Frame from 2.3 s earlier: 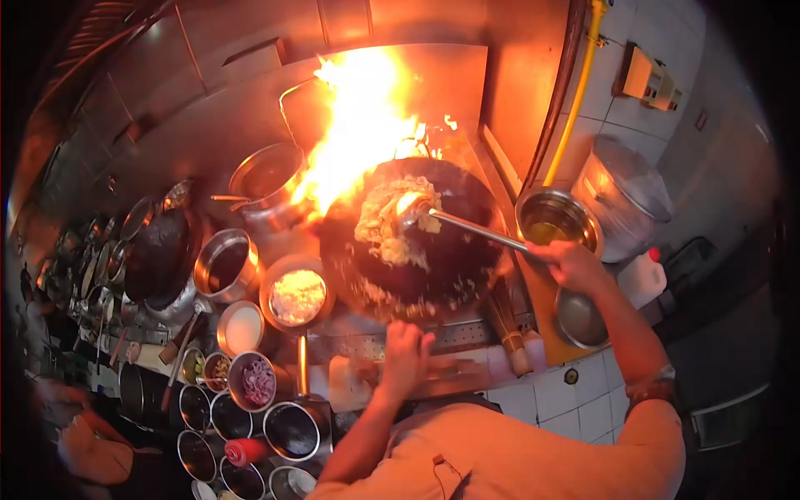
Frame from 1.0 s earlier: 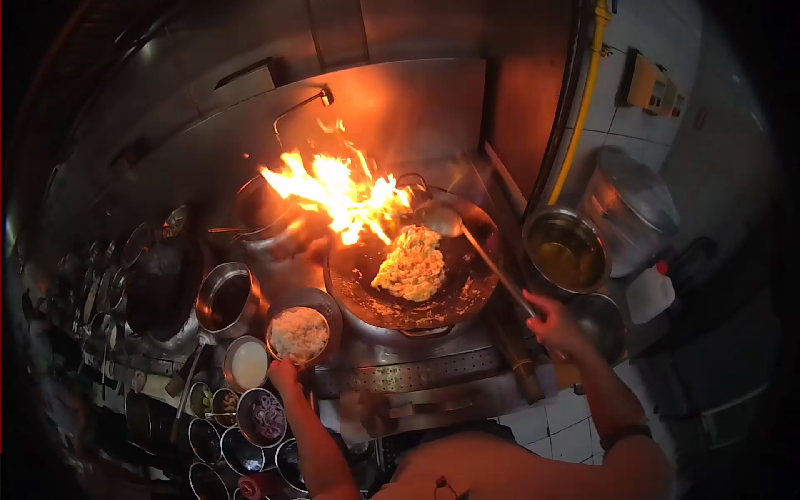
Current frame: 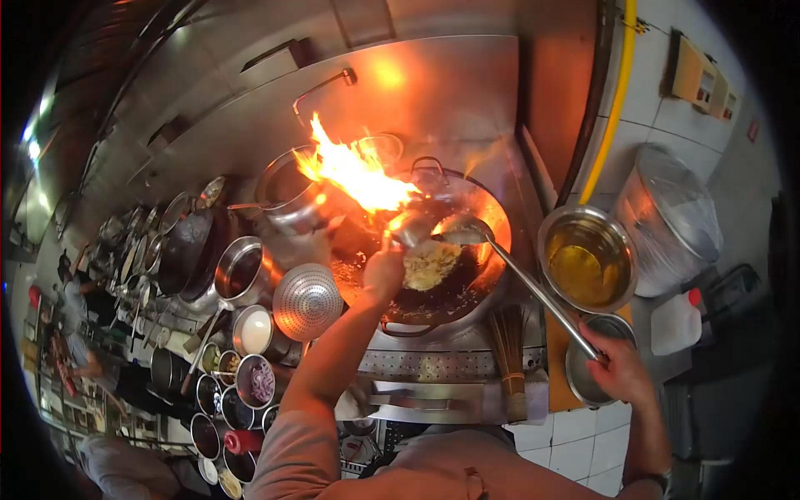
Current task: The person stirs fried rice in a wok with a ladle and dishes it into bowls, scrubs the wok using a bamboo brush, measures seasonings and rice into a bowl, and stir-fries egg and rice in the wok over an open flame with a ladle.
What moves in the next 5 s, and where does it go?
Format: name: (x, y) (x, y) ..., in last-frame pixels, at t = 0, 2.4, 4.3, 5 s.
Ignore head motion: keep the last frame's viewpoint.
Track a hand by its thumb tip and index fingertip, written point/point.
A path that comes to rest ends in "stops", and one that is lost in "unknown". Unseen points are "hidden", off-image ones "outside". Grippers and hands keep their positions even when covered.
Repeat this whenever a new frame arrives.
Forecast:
large black wok: (422, 250) (422, 250) (422, 250) (415, 267)
long metal ladle with wooden handle: (525, 281) hidden (403, 226) (429, 203)

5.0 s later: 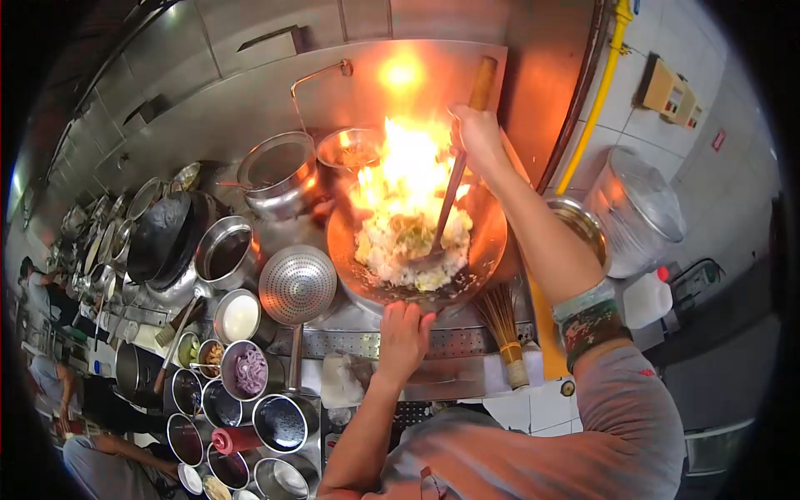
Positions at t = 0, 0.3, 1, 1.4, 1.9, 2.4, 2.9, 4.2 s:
large black wok: (418, 244) (413, 243) (406, 228) (406, 228) (418, 240) (409, 253) (418, 222) (405, 242)
long metal ladle with wooden handle: (458, 172) (480, 173) (414, 136) (462, 149) (467, 173) (462, 177) (457, 150) (480, 166)
left hand: (431, 322)/(422, 322) (424, 321)/(413, 317) (435, 403)/(427, 393) (434, 406)/(426, 396) (431, 331)/(425, 329) (423, 345)/(416, 343) (419, 307)/(412, 293) (422, 325)/(412, 321)
right hand: (456, 103)/(461, 115) (493, 95)/(506, 120) (392, 84)/(411, 98) (443, 82)/(460, 97) (465, 98)/(478, 115) (451, 109)/(466, 135) (450, 95)/(466, 111) (474, 86)/(500, 113)

